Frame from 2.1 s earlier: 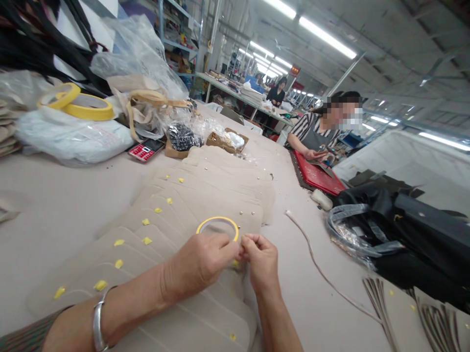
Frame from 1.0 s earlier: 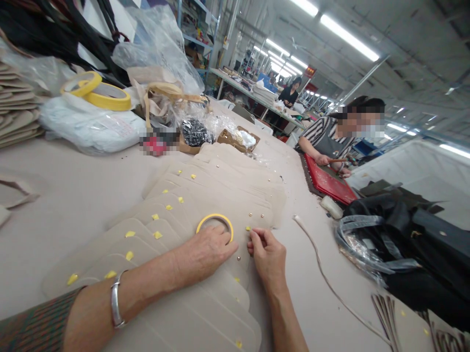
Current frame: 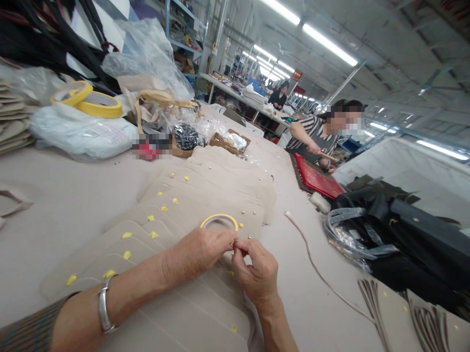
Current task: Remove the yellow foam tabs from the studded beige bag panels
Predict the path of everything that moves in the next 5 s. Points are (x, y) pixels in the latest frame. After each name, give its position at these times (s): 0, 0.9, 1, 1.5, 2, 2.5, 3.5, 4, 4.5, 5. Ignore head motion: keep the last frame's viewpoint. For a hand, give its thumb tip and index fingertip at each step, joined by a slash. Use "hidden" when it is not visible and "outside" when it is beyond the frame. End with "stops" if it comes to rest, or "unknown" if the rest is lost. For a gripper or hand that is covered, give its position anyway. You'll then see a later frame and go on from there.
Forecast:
thin yellow tape roll: (219, 227) (210, 229) (210, 229) (210, 229) (215, 204) (206, 226) (215, 235) (210, 230) stops
left hand: (230, 246)/(234, 249) (221, 248)/(220, 254) (220, 249)/(220, 254) (220, 246)/(220, 252) (227, 218)/(227, 219) (211, 243)/(214, 249) (224, 249)/(223, 258) (219, 250)/(218, 256) (215, 254)/(217, 258) (217, 247)/(218, 254)
right hand: (241, 249)/(231, 250) (234, 253)/(232, 262) (234, 252)/(231, 262) (235, 255)/(232, 258) (255, 242)/(250, 231) (246, 245)/(249, 229) (239, 256)/(231, 257) (237, 251)/(235, 258) (233, 251)/(232, 249) (233, 251)/(229, 255)

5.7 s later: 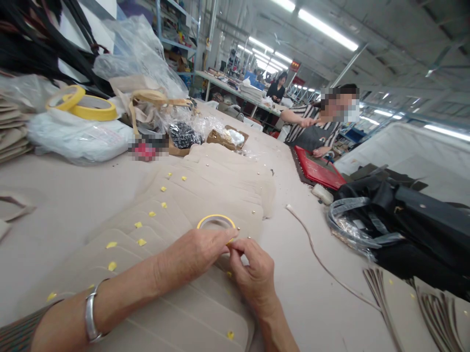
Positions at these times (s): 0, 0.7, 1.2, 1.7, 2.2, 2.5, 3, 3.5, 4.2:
thin yellow tape roll: (216, 229) (213, 224) (212, 226) (211, 225) (218, 222) (224, 226) (226, 221) (216, 213) (211, 206)
small yellow tape piece: (231, 245) (241, 233) (236, 227) (236, 228) hidden hidden hidden (226, 254) (226, 254)
small yellow tape piece: hidden hidden hidden hidden hidden (238, 239) (246, 235) (249, 244) (247, 245)
left hand: (225, 248)/(236, 240) (225, 244)/(224, 248) (221, 247)/(221, 251) (219, 244)/(222, 247) (233, 237)/(242, 221) (236, 246)/(243, 239) (239, 238)/(237, 246) (226, 230)/(227, 233) (222, 223)/(223, 224)
right hand: (236, 250)/(227, 252) (242, 229)/(241, 233) (238, 228)/(235, 229) (239, 230)/(234, 231) (245, 237)/(240, 227) (244, 245)/(235, 246) (246, 237)/(244, 244) (251, 242)/(249, 249) (250, 243)/(247, 248)

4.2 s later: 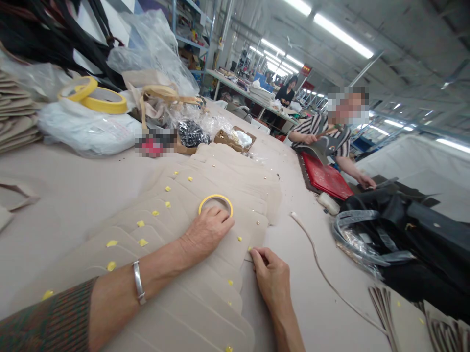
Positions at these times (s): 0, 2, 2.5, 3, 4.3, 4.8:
thin yellow tape roll: (216, 209) (224, 224) (213, 221) (214, 223) (226, 215) (228, 228)
small yellow tape piece: (250, 251) (240, 268) (240, 268) hidden hidden hidden
small yellow tape piece: hidden (263, 240) (244, 234) (248, 239) hidden hidden
left hand: (226, 227)/(227, 228) (236, 241)/(235, 248) (232, 246)/(231, 248) (226, 245)/(226, 248) (229, 235)/(235, 237) (237, 247)/(251, 234)
right hand: (254, 250)/(250, 255) (262, 237)/(259, 243) (246, 235)/(244, 241) (238, 234)/(227, 240) (260, 238)/(255, 233) (247, 247)/(240, 247)

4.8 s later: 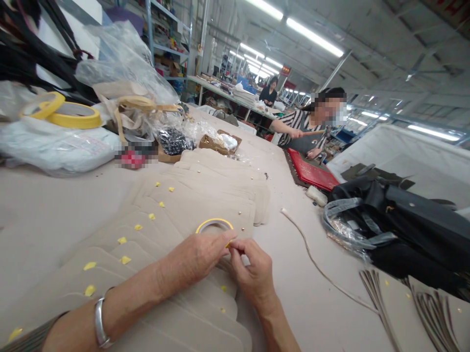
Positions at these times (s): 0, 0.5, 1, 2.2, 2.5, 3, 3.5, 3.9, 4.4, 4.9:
thin yellow tape roll: (214, 233) (213, 233) (207, 228) (215, 233) (217, 235) (215, 234) (211, 227) (209, 228) (211, 211) (205, 214)
small yellow tape piece: hidden hidden hidden hidden (234, 248) (236, 247) (241, 237) (239, 236) (237, 235) (227, 256)
left hand: (225, 251)/(238, 236) (228, 250)/(224, 259) (219, 250)/(218, 251) (224, 247)/(235, 245) (229, 253)/(240, 239) (224, 247)/(227, 255) (221, 248)/(220, 251) (219, 247)/(221, 250) (224, 229)/(224, 230) (210, 231)/(217, 233)
right hand: (235, 249)/(228, 250) (239, 245)/(236, 249) (233, 255)/(234, 262) (237, 256)/(231, 263) (240, 254)/(233, 247) (237, 251)/(233, 253) (242, 235)/(241, 240) (242, 234)/(246, 231) (238, 236)/(236, 240) (240, 238)/(235, 237)

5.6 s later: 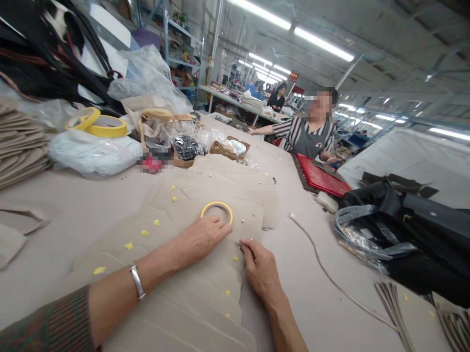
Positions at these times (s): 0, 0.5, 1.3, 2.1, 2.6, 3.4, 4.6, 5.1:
thin yellow tape roll: (217, 216) (219, 231) (216, 232) (220, 231) (215, 232) (214, 230) (220, 228) (216, 233)
left hand: (219, 234)/(223, 238) (227, 249)/(245, 232) (227, 247)/(228, 252) (233, 249)/(230, 255) (225, 253)/(225, 255) (222, 249)/(225, 253) (229, 243)/(230, 251) (227, 253)/(228, 257)
right hand: (246, 247)/(237, 243) (244, 248)/(236, 243) (243, 251)/(237, 253) (244, 245)/(244, 250) (240, 247)/(238, 254) (241, 248)/(237, 252) (240, 241)/(238, 248) (241, 236)/(239, 241)

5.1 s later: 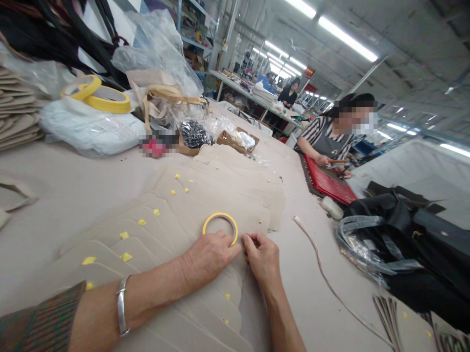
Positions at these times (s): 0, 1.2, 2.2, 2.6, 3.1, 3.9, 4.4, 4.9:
thin yellow tape roll: (220, 230) (227, 232) (225, 219) (221, 213) (221, 216) (236, 237) (234, 235) (224, 219)
small yellow tape piece: (243, 237) hidden (245, 256) stops
small yellow tape piece: hidden hidden hidden hidden hidden hidden (250, 254) (261, 244)
left hand: (230, 253)/(230, 257) (240, 249)/(252, 234) (238, 235)/(236, 239) (231, 230)/(231, 236) (234, 235)/(234, 237) (245, 254)/(261, 240) (241, 254)/(241, 260) (232, 239)/(233, 242)
right hand: (246, 236)/(242, 240) (254, 248)/(249, 241) (256, 257)/(254, 264) (251, 260)/(248, 270) (255, 267)/(249, 269) (262, 261)/(257, 252) (257, 261)/(249, 261) (264, 241)/(260, 246)

